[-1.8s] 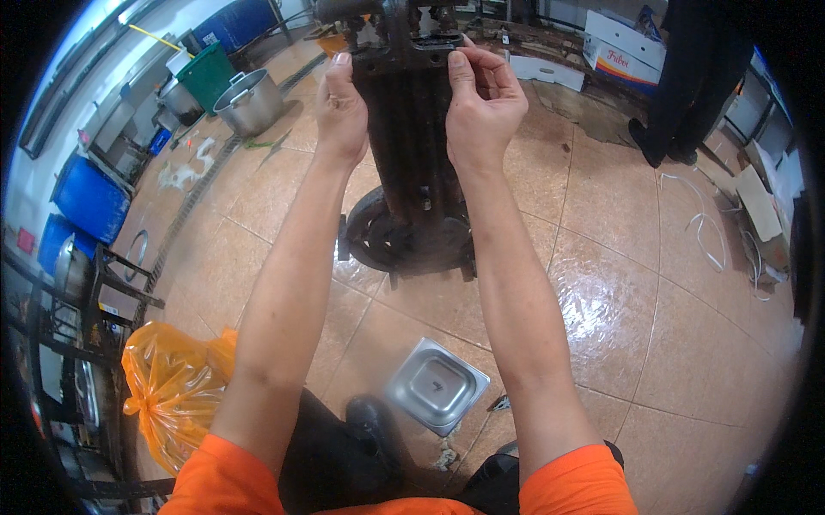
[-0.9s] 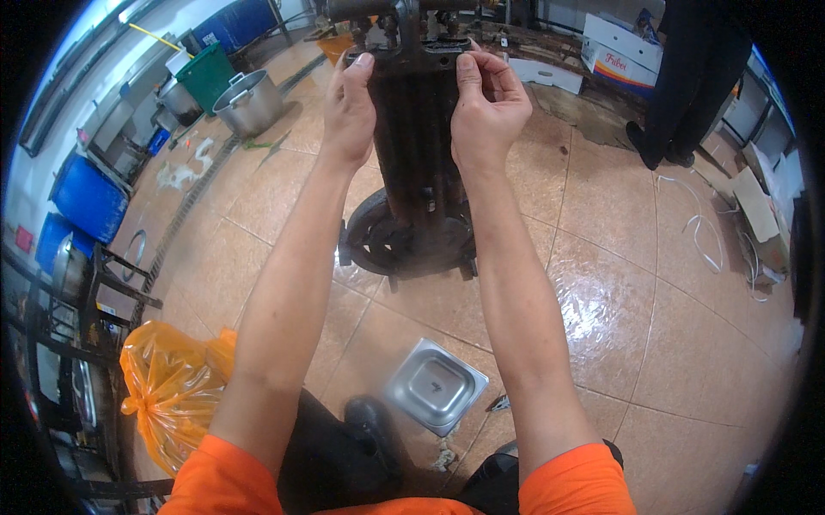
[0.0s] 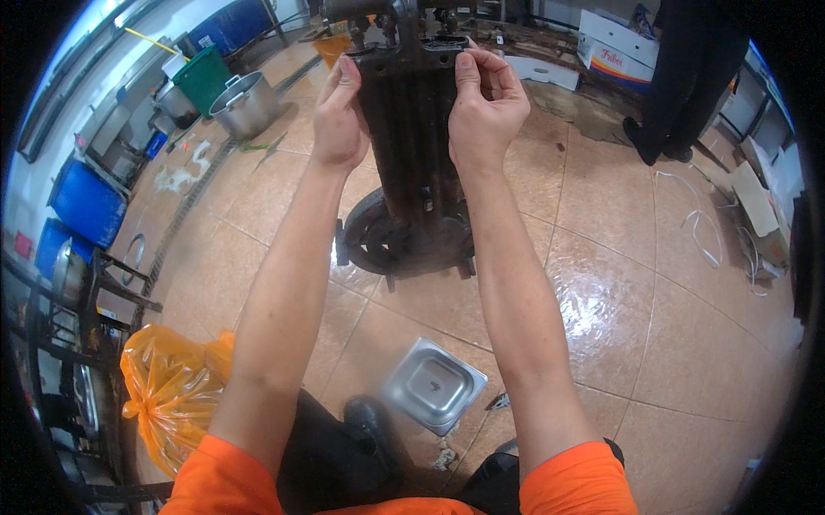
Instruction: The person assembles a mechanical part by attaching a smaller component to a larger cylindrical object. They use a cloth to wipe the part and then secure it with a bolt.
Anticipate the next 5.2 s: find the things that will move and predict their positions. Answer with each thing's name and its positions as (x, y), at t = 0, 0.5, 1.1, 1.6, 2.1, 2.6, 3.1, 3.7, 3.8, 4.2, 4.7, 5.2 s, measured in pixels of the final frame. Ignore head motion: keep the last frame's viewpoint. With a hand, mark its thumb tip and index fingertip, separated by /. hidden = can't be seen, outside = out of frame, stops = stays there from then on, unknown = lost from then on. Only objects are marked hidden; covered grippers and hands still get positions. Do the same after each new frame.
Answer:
black cast-iron gas burner assembly: (411, 142) (409, 144) (406, 145) (405, 147) (410, 145) (415, 147) (415, 144) (415, 145) (413, 145) (403, 142) (393, 132) (394, 143)
left hand: (342, 57)/(378, 45) (344, 57)/(378, 44) (342, 47)/(374, 36) (369, 55)/(373, 45) (373, 56)/(377, 47) (376, 56)/(384, 51) (372, 57)/(386, 51) (382, 53)/(384, 46) (380, 54)/(382, 46) (375, 56)/(378, 49) (377, 64)/(368, 58) (371, 56)/(368, 53)
right hand: (461, 55)/(465, 51) (460, 55)/(466, 50) (452, 54)/(458, 51) (451, 55)/(455, 50) (454, 54)/(460, 52) (480, 51)/(485, 36) (442, 44)/(448, 32) (440, 46)/(449, 32) (445, 43)/(449, 32) (531, 76)/(511, 69) (517, 181)/(509, 179) (486, 297)/(481, 298)

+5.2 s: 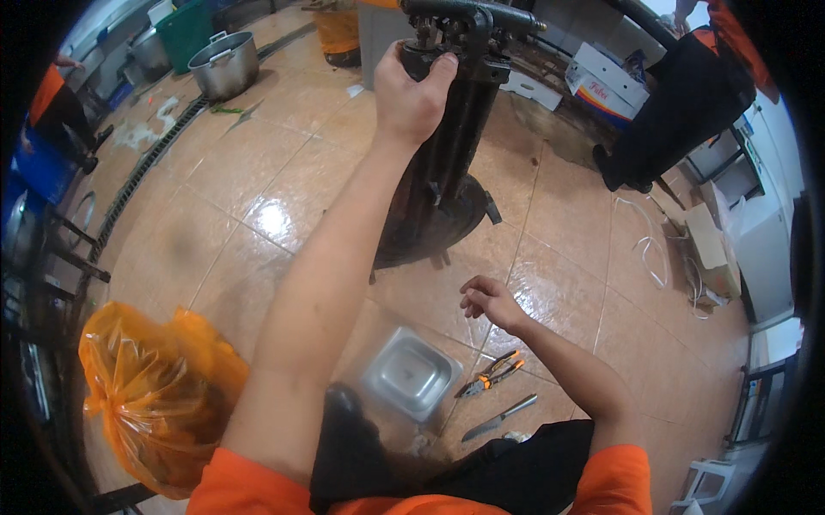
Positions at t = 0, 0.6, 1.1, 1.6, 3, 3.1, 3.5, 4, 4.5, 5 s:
black cast-iron gas burner assembly: (447, 142) (434, 195) hidden hidden (443, 135) stops
small dark bolt: hidden hidden (411, 375) hidden (486, 73) (485, 73) (489, 72) (486, 74) (491, 66) hidden
left hand: (453, 55)/(445, 49) (440, 77)/(437, 71) unknown
right hand: (468, 292)/(463, 293) (469, 326)/(465, 323) (425, 368)/(418, 363) (402, 389)/(408, 389) (491, 79)/(493, 68) (492, 79)/(495, 69) (491, 81)/(492, 73) (489, 83)/(494, 69) (491, 73)/(498, 68) (491, 75)/(493, 86)

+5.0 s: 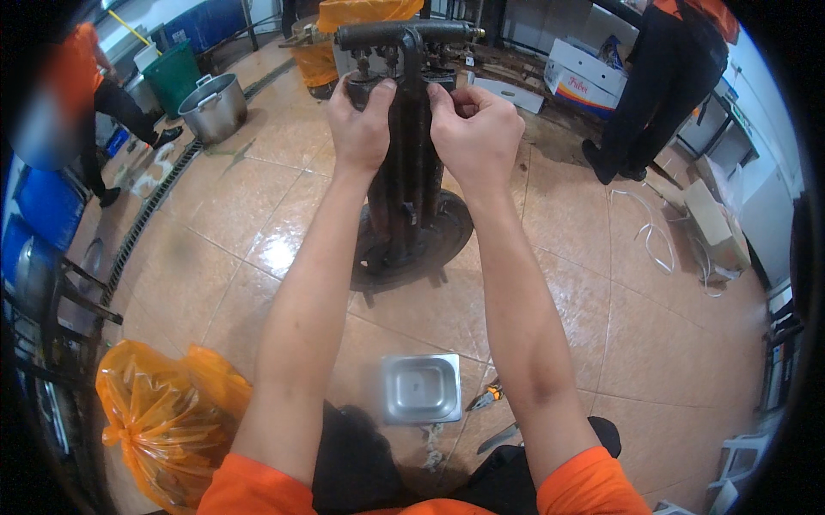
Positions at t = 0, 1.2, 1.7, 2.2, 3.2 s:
black cast-iron gas burner assembly: (407, 160) (405, 159) (408, 158) (405, 161) (399, 176)
left hand: (389, 81)/(387, 73) (392, 78)/(391, 72) (390, 81)/(387, 74) (387, 82)/(386, 73) (358, 86)/(367, 82)
right hand: (443, 91)/(448, 101) (444, 91)/(449, 97) (444, 94)/(456, 99) (435, 94)/(450, 88) (425, 105)/(425, 97)

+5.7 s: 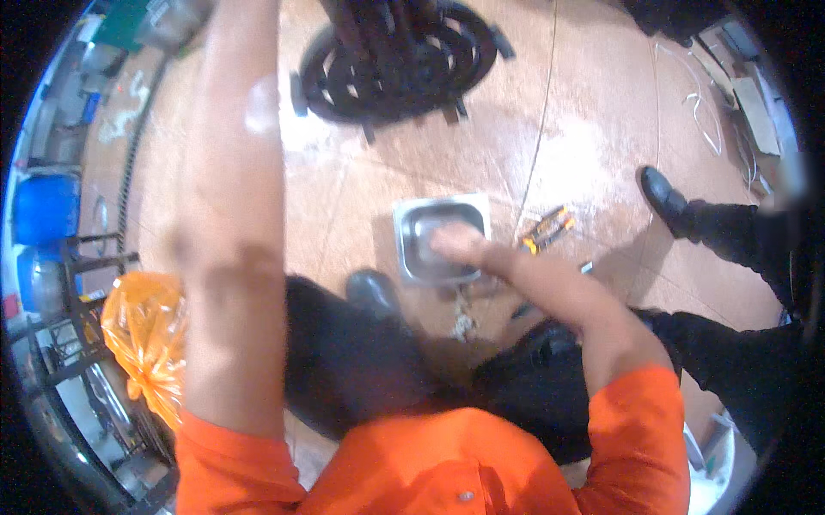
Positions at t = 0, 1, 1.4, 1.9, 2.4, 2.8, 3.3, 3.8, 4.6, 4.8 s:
right hand: (438, 250)/(441, 249) (435, 74)/(438, 68) outside outside outside outside outside outside outside outside

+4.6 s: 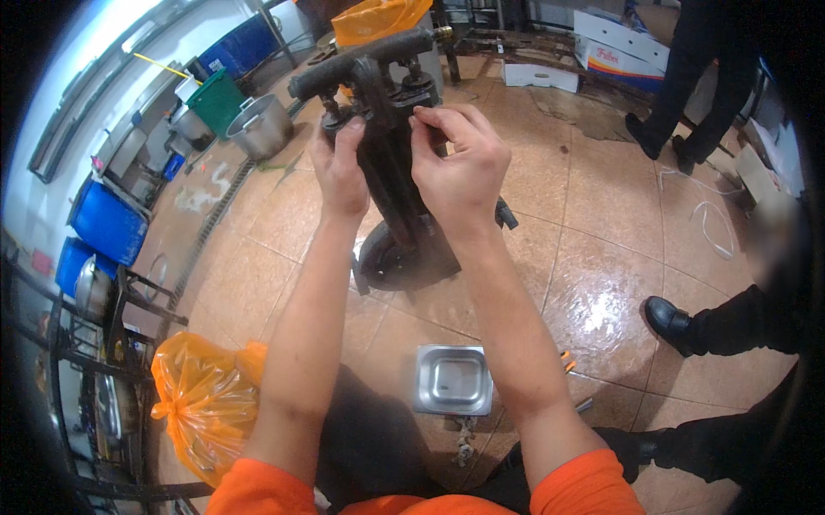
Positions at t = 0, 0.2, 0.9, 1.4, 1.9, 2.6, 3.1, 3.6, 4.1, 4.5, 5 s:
small dark bolt: (412, 113) (410, 112) (408, 110) (415, 108) (415, 109) (409, 111) (396, 108) (394, 111) (392, 108) (388, 116) (397, 110)
left hand: (355, 120)/(358, 104) (350, 122)/(352, 104) (349, 125)/(349, 104) (352, 123)/(354, 103) (352, 124)/(354, 108) (347, 125)/(348, 108) (346, 120)/(347, 111) (345, 124)/(343, 105) (344, 124)/(342, 105) (343, 123)/(340, 104) (345, 121)/(346, 111)
right hand: (420, 122)/(424, 111) (418, 126)/(417, 112) (414, 115)/(419, 110) (416, 117)/(423, 110) (421, 125)/(420, 112) (411, 123)/(415, 111) (408, 119)/(409, 106) (402, 123)/(402, 107) (401, 121)/(399, 107) (404, 123)/(394, 111) (406, 117)/(409, 108)

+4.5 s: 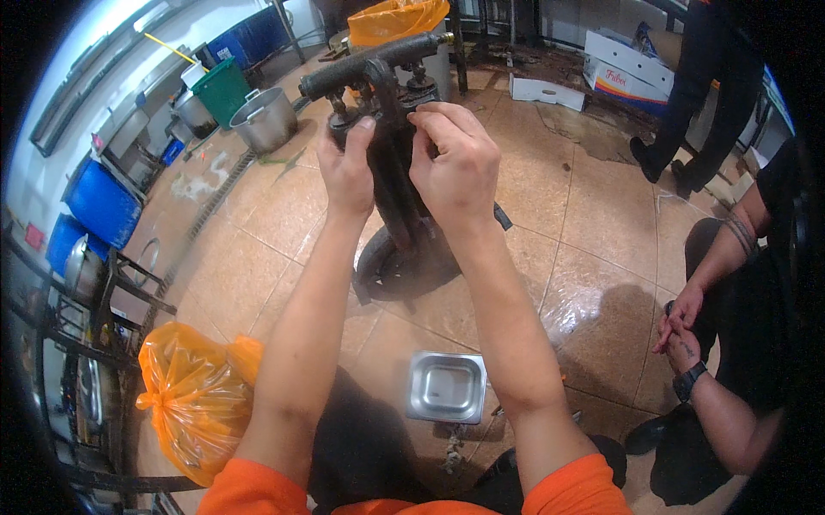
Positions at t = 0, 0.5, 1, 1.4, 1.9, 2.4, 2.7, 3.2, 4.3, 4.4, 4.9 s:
right hand: (426, 128)/(419, 115) (429, 123)/(434, 114) (429, 122)/(438, 111) (424, 123)/(430, 108) (422, 127)/(419, 108) (422, 122)/(425, 110) (429, 125)/(426, 114) (419, 126)/(421, 115) (428, 125)/(429, 114) (424, 126)/(425, 114) (418, 121)/(420, 110)

